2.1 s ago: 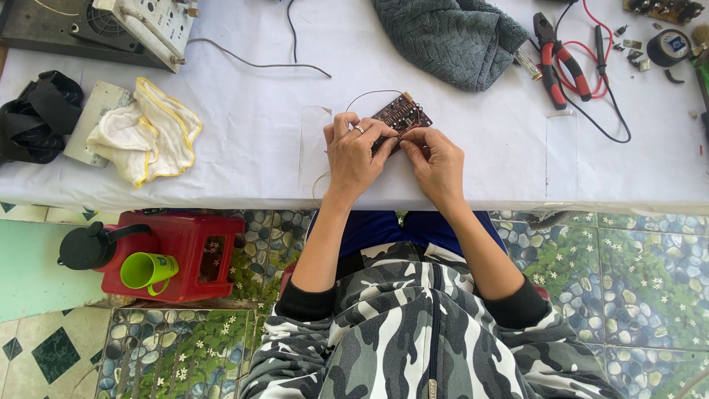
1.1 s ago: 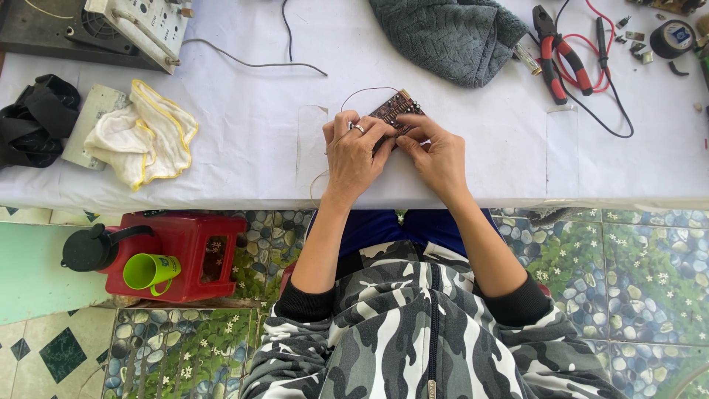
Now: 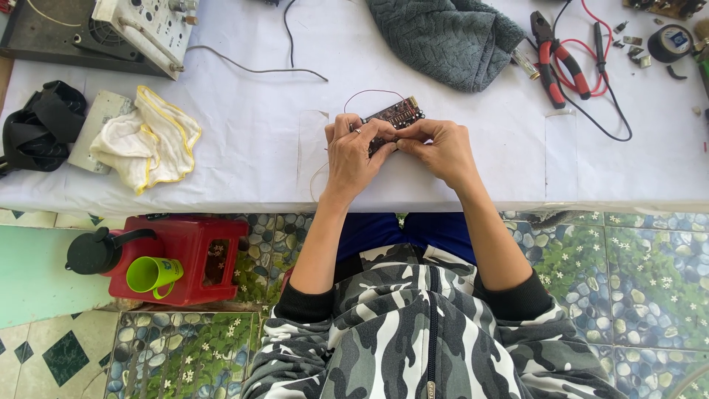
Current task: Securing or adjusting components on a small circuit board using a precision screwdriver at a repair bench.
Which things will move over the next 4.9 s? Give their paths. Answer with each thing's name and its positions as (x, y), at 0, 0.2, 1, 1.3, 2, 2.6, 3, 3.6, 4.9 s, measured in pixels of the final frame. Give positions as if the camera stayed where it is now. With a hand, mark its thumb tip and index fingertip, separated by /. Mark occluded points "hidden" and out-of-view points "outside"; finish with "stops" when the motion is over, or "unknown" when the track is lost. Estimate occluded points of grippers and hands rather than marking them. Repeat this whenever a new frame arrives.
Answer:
clear-handled screwdriver: (521, 59) (521, 59) (521, 59) (518, 60) (462, 174) (441, 168) (439, 164) (440, 164) (451, 155)
tiny dark screw: hidden hidden hidden hidden hidden hidden hidden (393, 138) (406, 168)
right hand: (397, 142)/(398, 132) (398, 146)/(398, 132) (418, 134)/(430, 107) (506, 69)/(522, 45) (462, 181)/(457, 166) (441, 171)/(436, 160) (440, 164)/(435, 157) (439, 162)/(436, 157) (427, 169)/(427, 152)

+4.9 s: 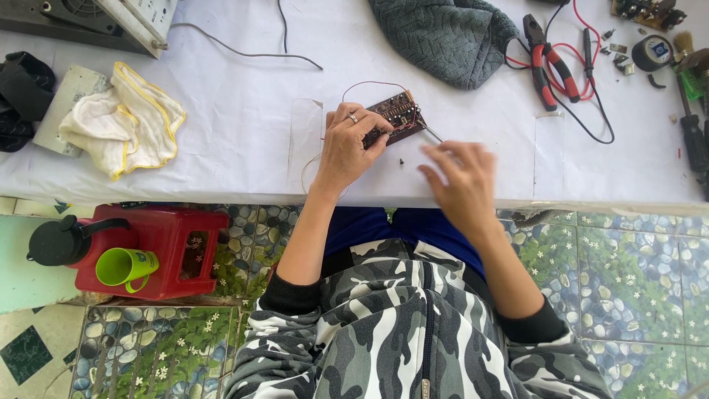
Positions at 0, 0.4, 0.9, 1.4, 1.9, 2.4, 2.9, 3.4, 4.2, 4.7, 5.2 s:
right hand: (422, 163)/(424, 147) (403, 152)/(405, 152) (397, 131)/(396, 133) (396, 131)/(395, 132) (397, 130)/(398, 133) (395, 130)/(396, 133) (396, 132)/(394, 136) (392, 133)/(393, 135) (392, 133)/(391, 126) (390, 134)/(394, 125) (388, 133)/(397, 122)

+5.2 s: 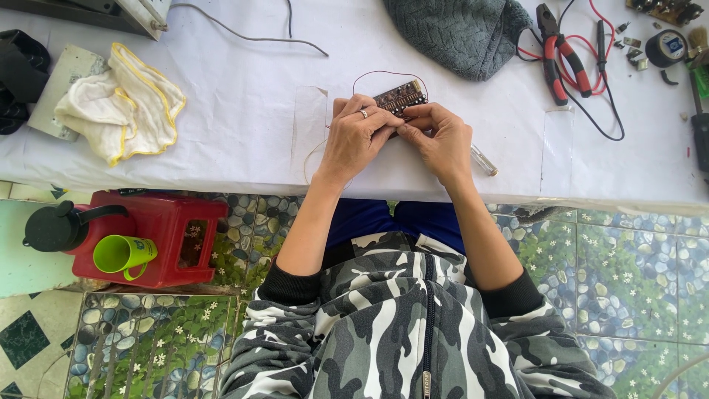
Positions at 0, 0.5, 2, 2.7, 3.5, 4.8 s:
clear-handled screwdriver: (475, 153) (475, 153) (475, 153) (475, 153) (460, 143) (426, 166)
right hand: (396, 124)/(405, 113) (403, 128)/(410, 111) (401, 125)/(408, 115) (400, 127)/(407, 116) (463, 148)/(475, 134) (428, 168)/(419, 150)

